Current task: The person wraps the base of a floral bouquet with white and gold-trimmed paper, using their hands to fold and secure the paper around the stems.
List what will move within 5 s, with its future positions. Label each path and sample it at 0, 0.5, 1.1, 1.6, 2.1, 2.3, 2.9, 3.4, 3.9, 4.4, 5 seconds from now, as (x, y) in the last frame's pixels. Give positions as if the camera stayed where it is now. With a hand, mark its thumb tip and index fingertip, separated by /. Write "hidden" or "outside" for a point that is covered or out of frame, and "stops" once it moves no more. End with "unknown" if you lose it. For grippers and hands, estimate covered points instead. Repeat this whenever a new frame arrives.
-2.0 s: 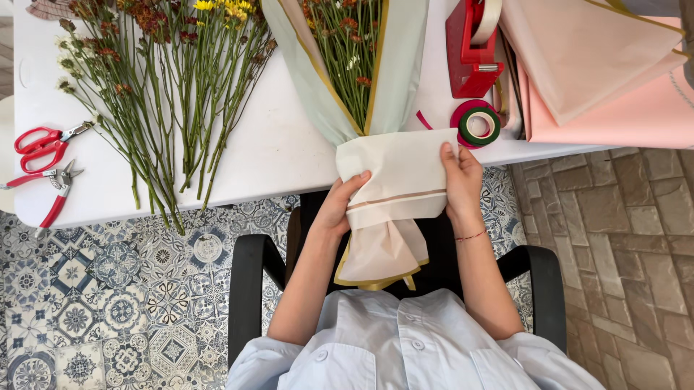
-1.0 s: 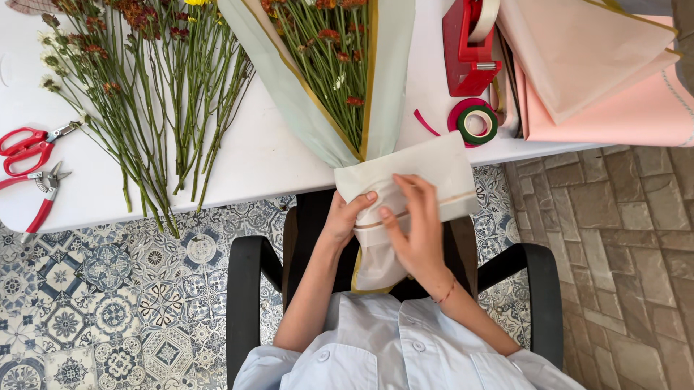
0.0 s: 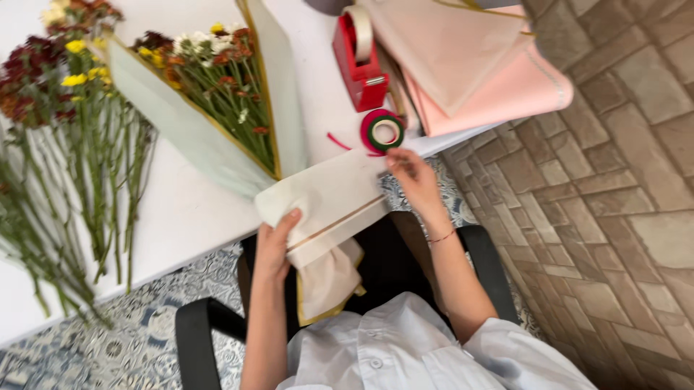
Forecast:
wrapped flower bouquet: (233, 130) (230, 113) stops
folded white paper with gold stripe: (323, 206) (311, 191) (284, 203) (302, 200) (296, 200) (293, 200) (297, 184) (442, 48) (459, 6) (441, 36) (438, 35)
folded beige gold-trimmed paper: (450, 49) (450, 49) (447, 34) (452, 44) (452, 36) (451, 40) (455, 44) (493, 45) (493, 45) (482, 43) (456, 25)
stack of pink and assorted wrapping sheets: (493, 92) (493, 92) (474, 59) (469, 85) (450, 64) (450, 67) (467, 88) (477, 98) (468, 101) (485, 95) (482, 85)
left hand: (299, 208)/(296, 201) (287, 187)/(272, 186) (266, 216)/(240, 207) (276, 228)/(265, 212) (280, 216)/(258, 206) (278, 215)/(256, 206) (287, 204)/(263, 190) (432, 49)/(384, 59) (461, 107)/(470, 53) (485, 126)/(467, 67) (443, 105)/(463, 86)
right hand: (388, 162)/(389, 149) (452, 139)/(439, 89) (475, 88)/(464, 76) (473, 120)/(451, 96) (483, 83)/(477, 72) (479, 81)/(476, 71) (456, 128)/(448, 96) (512, 87)/(530, 69) (516, 90)/(529, 81) (529, 79)/(532, 68) (520, 95)/(529, 87)

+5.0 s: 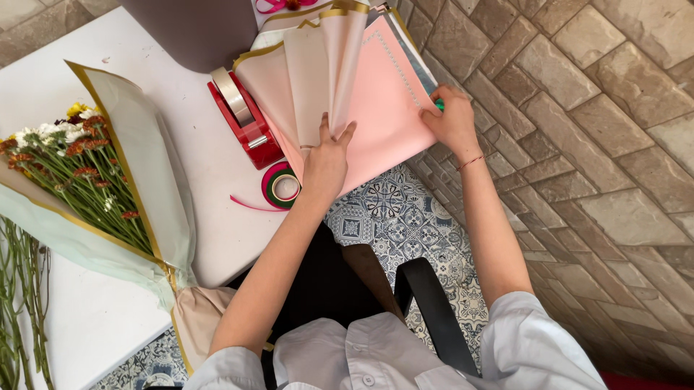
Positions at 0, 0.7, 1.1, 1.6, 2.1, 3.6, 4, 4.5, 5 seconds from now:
folded white paper with gold stripe: (309, 81) (295, 92) (297, 85) (290, 87) (290, 85) (274, 88) (275, 89) (273, 90) hidden
folded beige gold-trimmed paper: (320, 70) (323, 67) (304, 80) (298, 81) (297, 82) (282, 79) (284, 82) (282, 83) (277, 79)
stack of pink and assorted wrapping sheets: (380, 114) (363, 132) (364, 131) (366, 130) (358, 126) (354, 123) (366, 125) (364, 125) (360, 125)
left hand: (337, 149)/(353, 125) (395, 104)/(358, 121) (373, 112)/(368, 116) (373, 115)/(366, 119) (381, 106)/(367, 117) (369, 111)/(357, 124) (360, 120)/(354, 135) (360, 119)/(354, 132) (357, 120)/(348, 131)
right hand: (424, 113)/(431, 103) (412, 132)/(410, 141) (422, 129)/(420, 116) (444, 118)/(450, 106) (402, 139)/(397, 147) (378, 143)/(377, 142) (421, 101)/(419, 93) (402, 100)/(404, 96) (390, 134)/(378, 131)

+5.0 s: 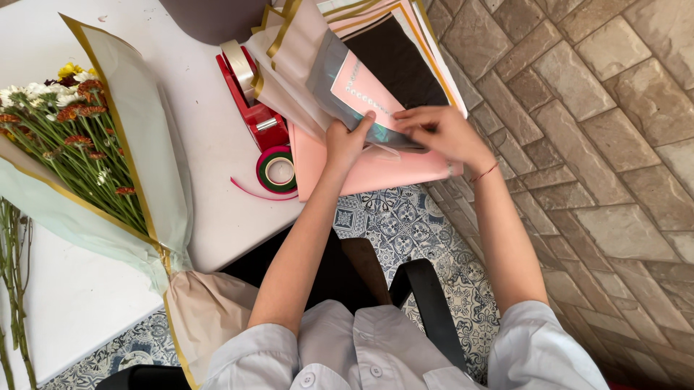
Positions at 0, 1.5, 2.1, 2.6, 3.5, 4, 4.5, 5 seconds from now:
folded beige gold-trimmed paper: (293, 63) (290, 56) (290, 57) (290, 62) (301, 68) (295, 73) (351, 71) (351, 71)
stack of pink and assorted wrapping sheets: (374, 119) (374, 116) (373, 115) (370, 118) (367, 123) (370, 127) (370, 136) (369, 126)
left hand: (371, 114)/(359, 124) (371, 117)/(364, 127) (374, 120)/(360, 122) (376, 114)/(363, 116) (375, 120)/(371, 126) (383, 118)/(358, 95) (321, 173)/(326, 161) (324, 181)/(298, 156)
right hand: (406, 132)/(394, 128) (433, 81)/(436, 68) (428, 87)/(429, 78) (379, 145)/(377, 111) (410, 123)/(416, 122) (465, 91)/(458, 103) (432, 108)/(439, 91) (441, 85)/(439, 75)

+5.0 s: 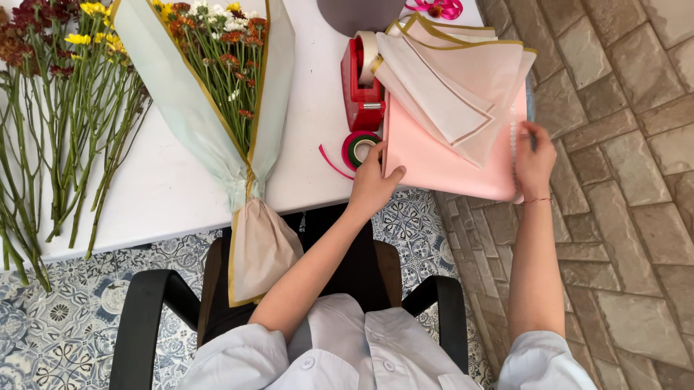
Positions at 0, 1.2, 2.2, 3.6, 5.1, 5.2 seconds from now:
folded beige gold-trimmed paper: (466, 81) (447, 76) (455, 64) (507, 86) (500, 85) (500, 86)
stack of pink and assorted wrapping sheets: (453, 141) (447, 128) (455, 111) (457, 116) stops
left hand: (405, 170)/(386, 143) (416, 173)/(400, 143) (461, 144)/(446, 111) (416, 118)/(416, 117) (413, 130)/(408, 128) (419, 130)/(413, 130)
right hand: (524, 130)/(524, 122) (468, 139)/(445, 135) (474, 149)/(474, 166) (469, 167)/(466, 164) (465, 163)/(462, 164) (465, 161)/(464, 162)

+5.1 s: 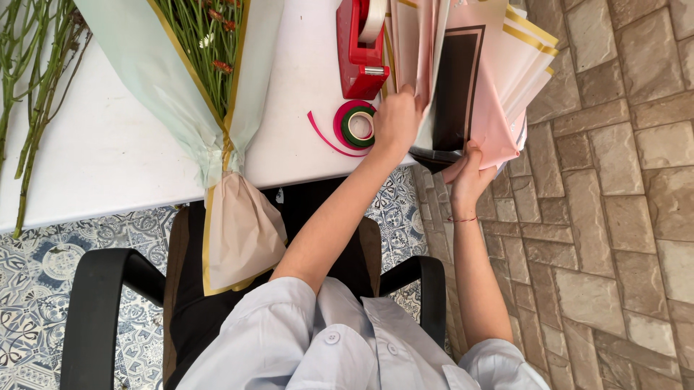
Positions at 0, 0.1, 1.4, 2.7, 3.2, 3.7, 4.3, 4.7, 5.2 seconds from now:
folded beige gold-trimmed paper: (525, 60) (526, 61) (521, 72) (548, 84) (546, 93) (541, 98) (538, 99) (539, 98) (536, 94)
left hand: (416, 100)/(410, 97) (424, 101)/(417, 100) (438, 126)/(434, 127) (433, 114)/(417, 100) (407, 114)/(420, 88) (452, 130)/(472, 113) (439, 121)/(447, 113) (444, 118)/(448, 106) (438, 118)/(442, 103)
right hand: (470, 143)/(466, 144) (471, 141)/(469, 141) (444, 119)/(452, 123) (467, 125)/(470, 129) (471, 129)/(476, 131) (474, 130)/(475, 128) (466, 123)/(478, 128) (467, 132)/(477, 126) (461, 125)/(471, 122)

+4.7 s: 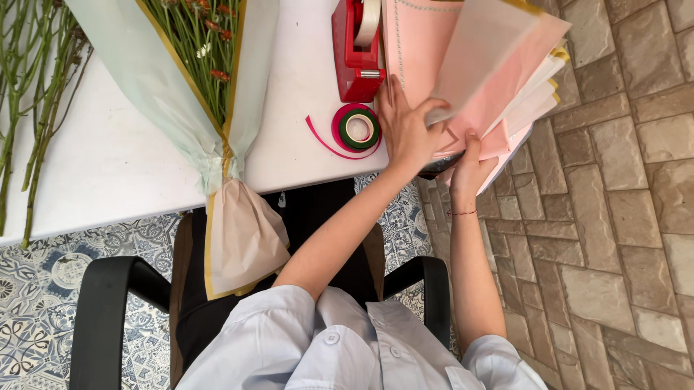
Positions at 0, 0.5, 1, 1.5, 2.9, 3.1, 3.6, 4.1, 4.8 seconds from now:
folded beige gold-trimmed paper: (537, 95) (533, 91) (533, 91) (528, 90) (530, 89) (532, 90) (500, 89) (512, 49) (464, 66)
stack of pink and assorted wrapping sheets: (472, 89) (467, 89) (465, 89) (464, 92) (463, 92) (464, 92) (448, 100) (452, 106) (461, 126)
left hand: (442, 118)/(445, 106) (436, 118)/(440, 102) (436, 123)/(428, 92) (429, 112)/(419, 81) (423, 120)/(428, 94) (424, 119)/(428, 92) (418, 103)/(387, 58) (405, 130)/(393, 112) (404, 111)/(366, 92)
right hand: (465, 131)/(475, 125) (459, 124)/(470, 121) (459, 127)/(471, 122) (457, 123)/(471, 119) (459, 129)/(465, 122) (459, 131)/(465, 121) (405, 147)/(425, 121) (513, 125)/(511, 102) (473, 138)/(472, 132)

